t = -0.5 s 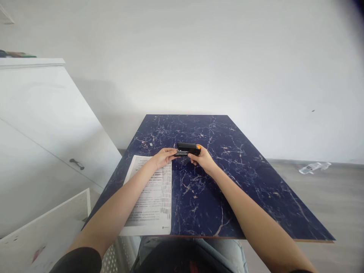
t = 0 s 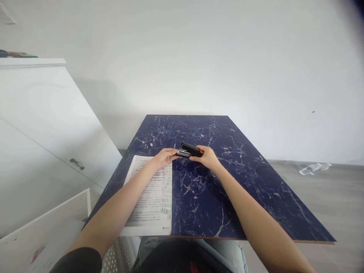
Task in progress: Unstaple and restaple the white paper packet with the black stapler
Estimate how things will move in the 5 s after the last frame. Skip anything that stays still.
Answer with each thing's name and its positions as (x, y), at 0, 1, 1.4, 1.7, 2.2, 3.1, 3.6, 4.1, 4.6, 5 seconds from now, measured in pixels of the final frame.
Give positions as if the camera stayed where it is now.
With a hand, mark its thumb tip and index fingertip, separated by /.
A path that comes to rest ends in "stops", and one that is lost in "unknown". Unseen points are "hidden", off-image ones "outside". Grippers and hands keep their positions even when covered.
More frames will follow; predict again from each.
black stapler: (192, 150) (192, 157) stops
silver staple strip: hidden (176, 147) (173, 148) (174, 150) (191, 149) (211, 147) stops
left hand: (178, 151)/(180, 151) (175, 148)/(177, 144) (176, 149)/(179, 142) (179, 154)/(183, 144) (182, 159)/(187, 149) (168, 148)/(159, 155) (172, 153)/(162, 157) (171, 149)/(162, 155) (171, 146)/(164, 154) (173, 147)/(166, 155)
right hand: (191, 158)/(195, 154) (195, 165)/(199, 159) (194, 166)/(197, 159) (187, 159)/(187, 149) (184, 160)/(181, 159) (213, 146)/(214, 146) (213, 147)/(214, 146) (216, 147)/(217, 146) (204, 143)/(204, 150) (188, 158)/(188, 153)

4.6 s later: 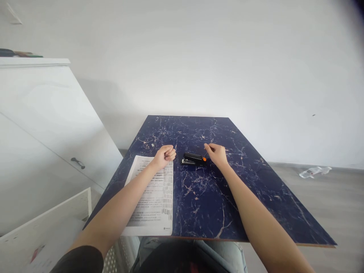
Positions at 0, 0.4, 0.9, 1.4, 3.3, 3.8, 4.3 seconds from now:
black stapler: (194, 159) (193, 158) (192, 159) (191, 158) (238, 179) stops
left hand: (173, 147)/(166, 154) (175, 148)/(168, 155) (177, 149)/(173, 154) stops
right hand: (206, 144)/(206, 151) (190, 159)/(190, 153) (195, 151)/(192, 154) (188, 161)/(186, 153) (236, 183)/(228, 173) (232, 184)/(229, 175) unknown

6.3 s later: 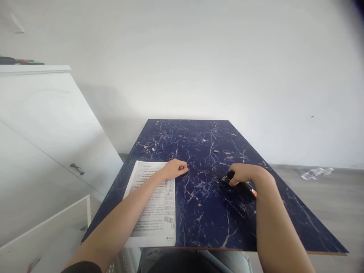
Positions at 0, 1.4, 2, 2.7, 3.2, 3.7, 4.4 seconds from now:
black stapler: hidden (186, 159) (195, 159) (195, 160) (195, 160) (202, 159) (197, 160)
left hand: (189, 170)/(182, 173) (183, 156)/(178, 162) (180, 152)/(180, 158) (181, 153)/(180, 157) (185, 163)/(184, 159) (183, 163)/(182, 158) (156, 150)/(157, 148)

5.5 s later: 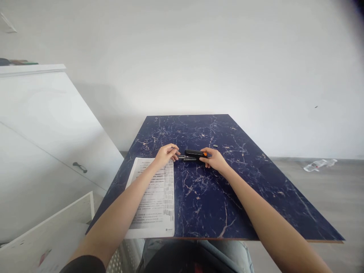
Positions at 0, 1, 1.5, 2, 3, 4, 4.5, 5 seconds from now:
left hand: (178, 149)/(179, 150) (181, 157)/(182, 155) (182, 157)/(181, 156) (182, 157)/(181, 156) (181, 158)/(181, 156) (180, 153)/(181, 151) (182, 157)/(182, 157) (182, 157)/(183, 156)

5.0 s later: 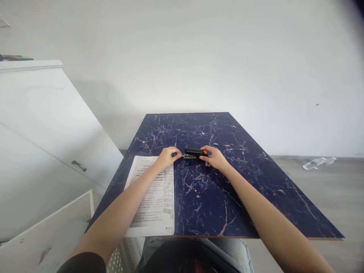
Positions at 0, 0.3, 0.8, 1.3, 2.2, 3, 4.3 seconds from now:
black stapler: (196, 154) (196, 154) (196, 154) (195, 153) (195, 153) (195, 154) (235, 174)
left hand: (182, 155)/(182, 155) (182, 155)/(182, 155) (180, 156)/(181, 153) (172, 153)/(175, 152) (175, 152)/(178, 153) (182, 155)/(182, 153) (183, 156)/(183, 159)
right hand: (200, 157)/(200, 152) (200, 158)/(200, 152) (200, 157)/(200, 152) (200, 157)/(200, 152) (200, 159)/(201, 152) (200, 159)/(201, 149) (250, 182)/(250, 174)

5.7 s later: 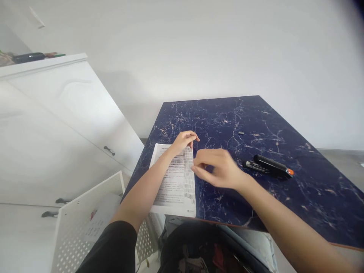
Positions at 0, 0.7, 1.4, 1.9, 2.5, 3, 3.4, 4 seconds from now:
black stapler: (270, 167) (270, 167) (270, 167) (270, 167) (270, 167) (270, 167) (259, 162) (236, 160)
white paper packet: (173, 178) (192, 154) (204, 152) (203, 152) (204, 151) (200, 147) (201, 148) (199, 141)
left hand: (197, 138)/(197, 139) (177, 136)/(178, 135) (186, 138)/(185, 137) (186, 138)/(185, 140) (191, 138)/(189, 138) (187, 134)/(188, 129) (190, 139)/(194, 131) (190, 137)/(190, 125)
right hand: (197, 171)/(192, 172) (210, 153)/(205, 151) (223, 139)/(222, 143) (223, 139)/(223, 143) (222, 138)/(224, 143) (236, 134)/(236, 139) (259, 161)/(257, 161) (232, 161)/(228, 158)

